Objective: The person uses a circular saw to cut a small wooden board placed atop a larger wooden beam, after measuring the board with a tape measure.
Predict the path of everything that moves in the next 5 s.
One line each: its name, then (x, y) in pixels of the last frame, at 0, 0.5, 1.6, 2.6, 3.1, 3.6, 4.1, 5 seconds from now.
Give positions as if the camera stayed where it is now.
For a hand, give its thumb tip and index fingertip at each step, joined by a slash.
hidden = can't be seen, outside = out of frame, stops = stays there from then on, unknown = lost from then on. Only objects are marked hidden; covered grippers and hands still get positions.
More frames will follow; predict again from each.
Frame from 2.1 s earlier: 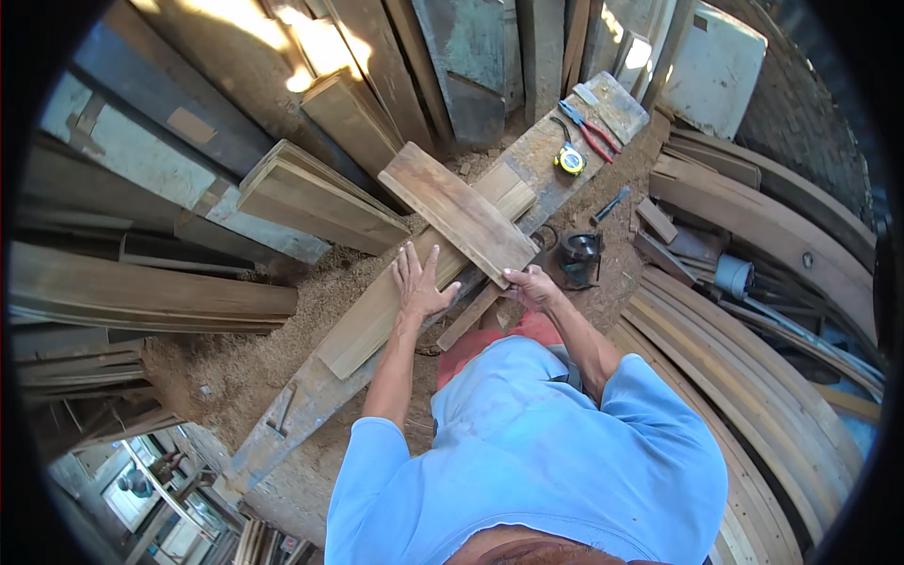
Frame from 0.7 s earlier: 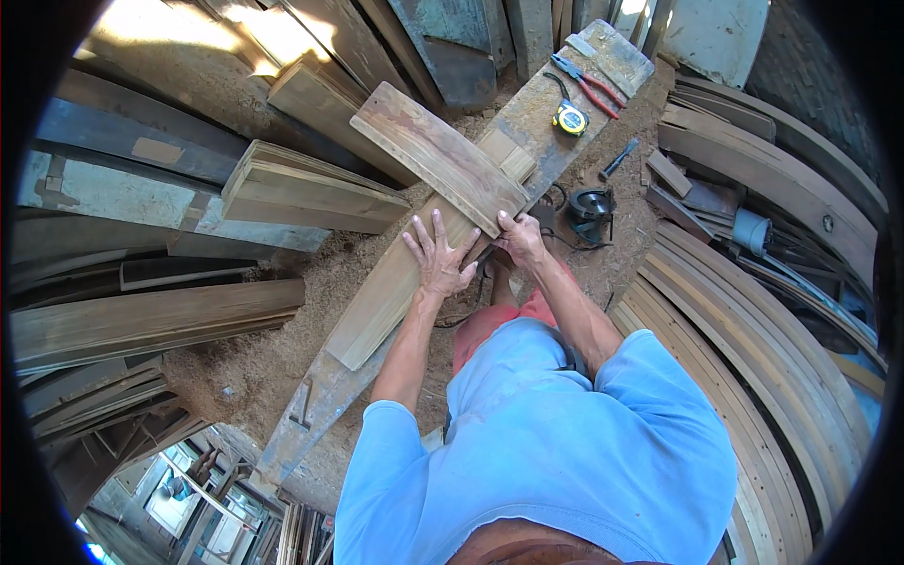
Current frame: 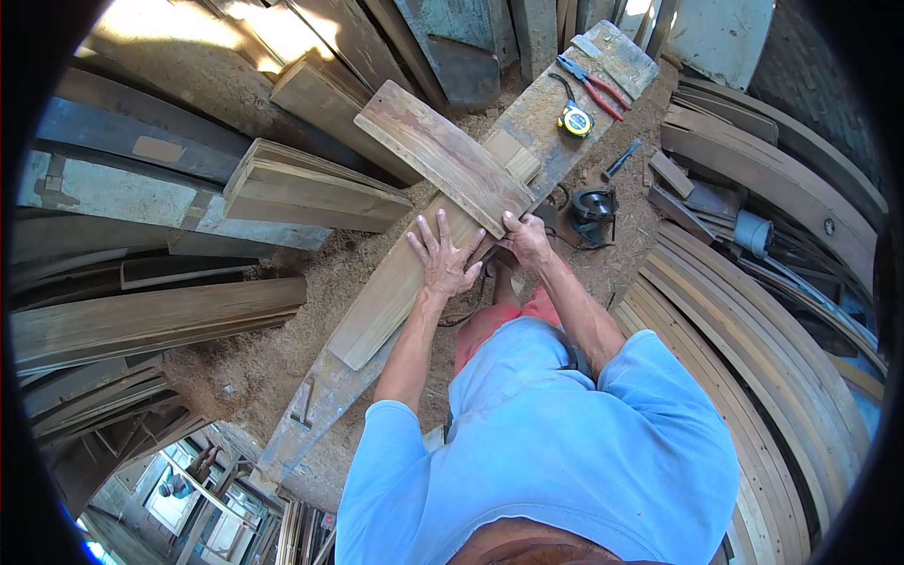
teal circular saw: (593, 213) (593, 213) (593, 213) (593, 213) (593, 213) (593, 213) (600, 215) (621, 240)
right hand: (504, 212)/(499, 209) (505, 216)/(504, 222) (487, 229)/(474, 189) (487, 225)/(482, 187) (559, 262)/(562, 246) (574, 275)/(577, 271) (569, 240)/(568, 227) (622, 246)/(621, 240)

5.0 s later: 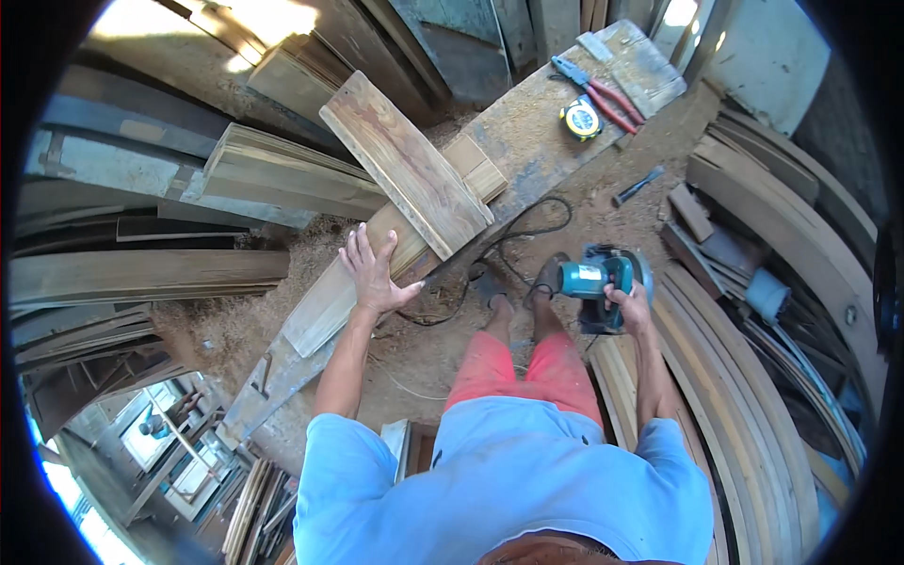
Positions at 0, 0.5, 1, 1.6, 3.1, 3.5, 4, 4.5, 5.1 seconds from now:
teal circular saw: (605, 282) (606, 320) (538, 305) (504, 277) (472, 272) (454, 268) (445, 261) (440, 253) (446, 254)
left hand: (417, 287)/(394, 232) (429, 275)/(406, 221) (430, 275)/(406, 221) (431, 280)/(407, 226) (433, 281)/(410, 230) (436, 280)/(412, 230) (437, 276)/(412, 230) (431, 280)/(411, 230) (429, 276)/(409, 229)
right hand: (607, 288)/(608, 280) (599, 318)/(608, 308) (541, 333)/(549, 303) (508, 314)/(514, 287) (484, 298)/(488, 277) (467, 299)/(471, 280) (461, 292)/(460, 276) (454, 283)/(454, 266) (459, 283)/(466, 260)

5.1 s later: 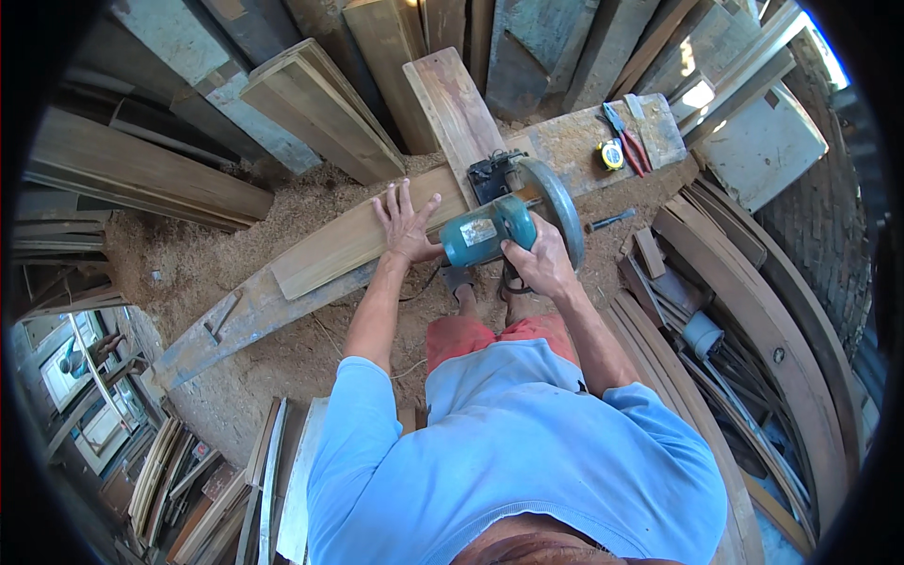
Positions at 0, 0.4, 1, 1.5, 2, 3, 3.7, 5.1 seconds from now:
teal circular saw: (510, 218) (565, 262) (556, 257) (560, 254) (524, 240) (507, 207) (498, 185) (467, 132)
right hand: (508, 245)/(514, 229) (571, 287)/(572, 268) (564, 274)/(564, 260) (565, 276)/(568, 260) (524, 267)/(524, 249) (494, 229)/(490, 214) (482, 202)/(482, 193) (456, 140)/(461, 131)

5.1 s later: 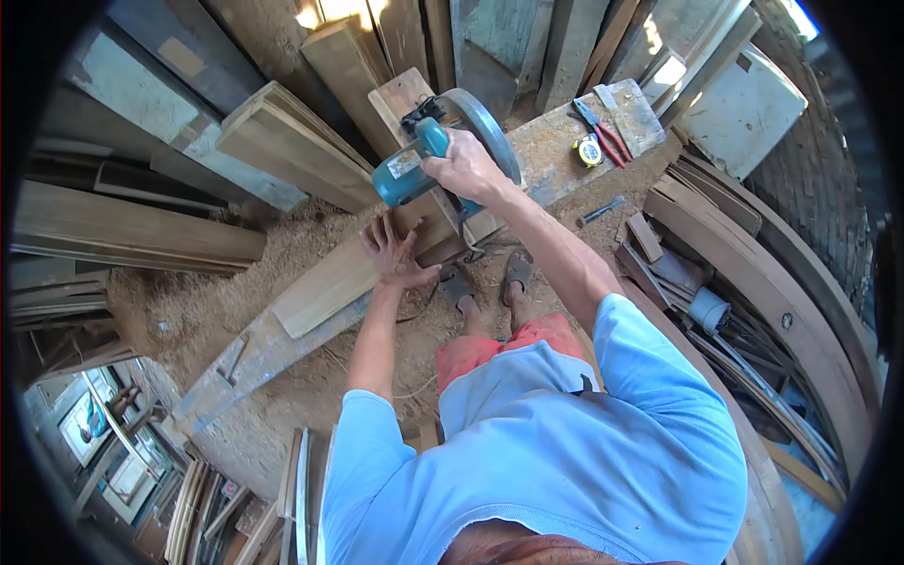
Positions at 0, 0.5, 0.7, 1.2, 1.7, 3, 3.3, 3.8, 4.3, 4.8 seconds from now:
teal circular saw: (444, 148) (590, 246) (602, 280) (582, 294) (587, 285) (550, 251) (554, 249) (554, 249) (554, 249) hidden
small wooden offcut: hidden (504, 172) (504, 172) (504, 172) (504, 172) (504, 172) (504, 172) (559, 224) (618, 278) (476, 157)
left hand: (432, 269)/(421, 219) (425, 271)/(419, 218) (410, 278)/(424, 232) (400, 282)/(411, 230) (415, 277)/(413, 237) (426, 279)/(411, 241) (424, 272)/(416, 233) (426, 266)/(436, 227) (412, 275)/(410, 246) (412, 279)/(410, 249)
right hand: (429, 165)/(433, 154) (595, 269)/(596, 248) (605, 286)/(607, 280) (582, 295)/(588, 289) (577, 283)/(580, 278) (547, 256)/(549, 256) (524, 190)/(536, 183) (557, 219)/(565, 213) (634, 267)/(633, 267) (490, 138)/(490, 138)

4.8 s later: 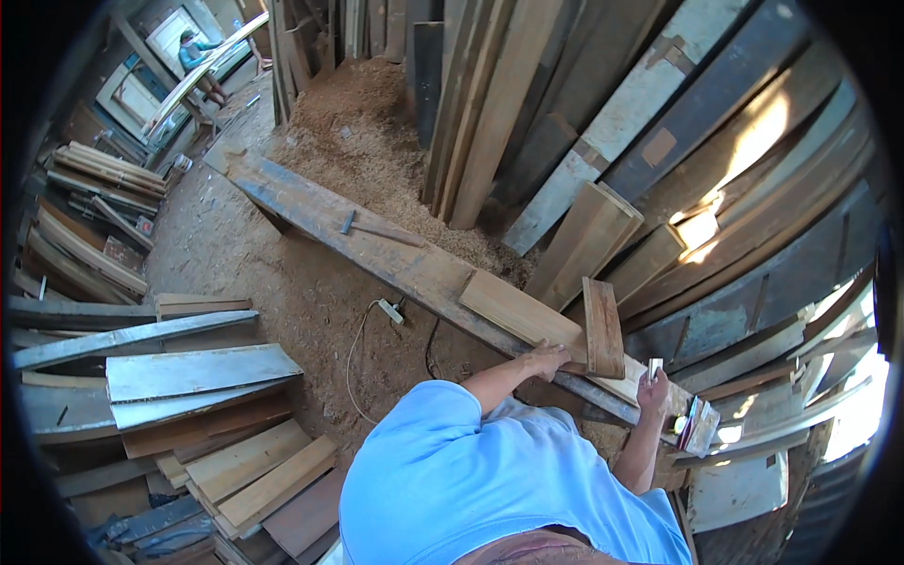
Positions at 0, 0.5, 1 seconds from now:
small wooden offcut: (654, 370) (589, 282) hidden
right hand: (658, 370)/(657, 370) (614, 316)/(610, 302) (606, 383)/(601, 388)

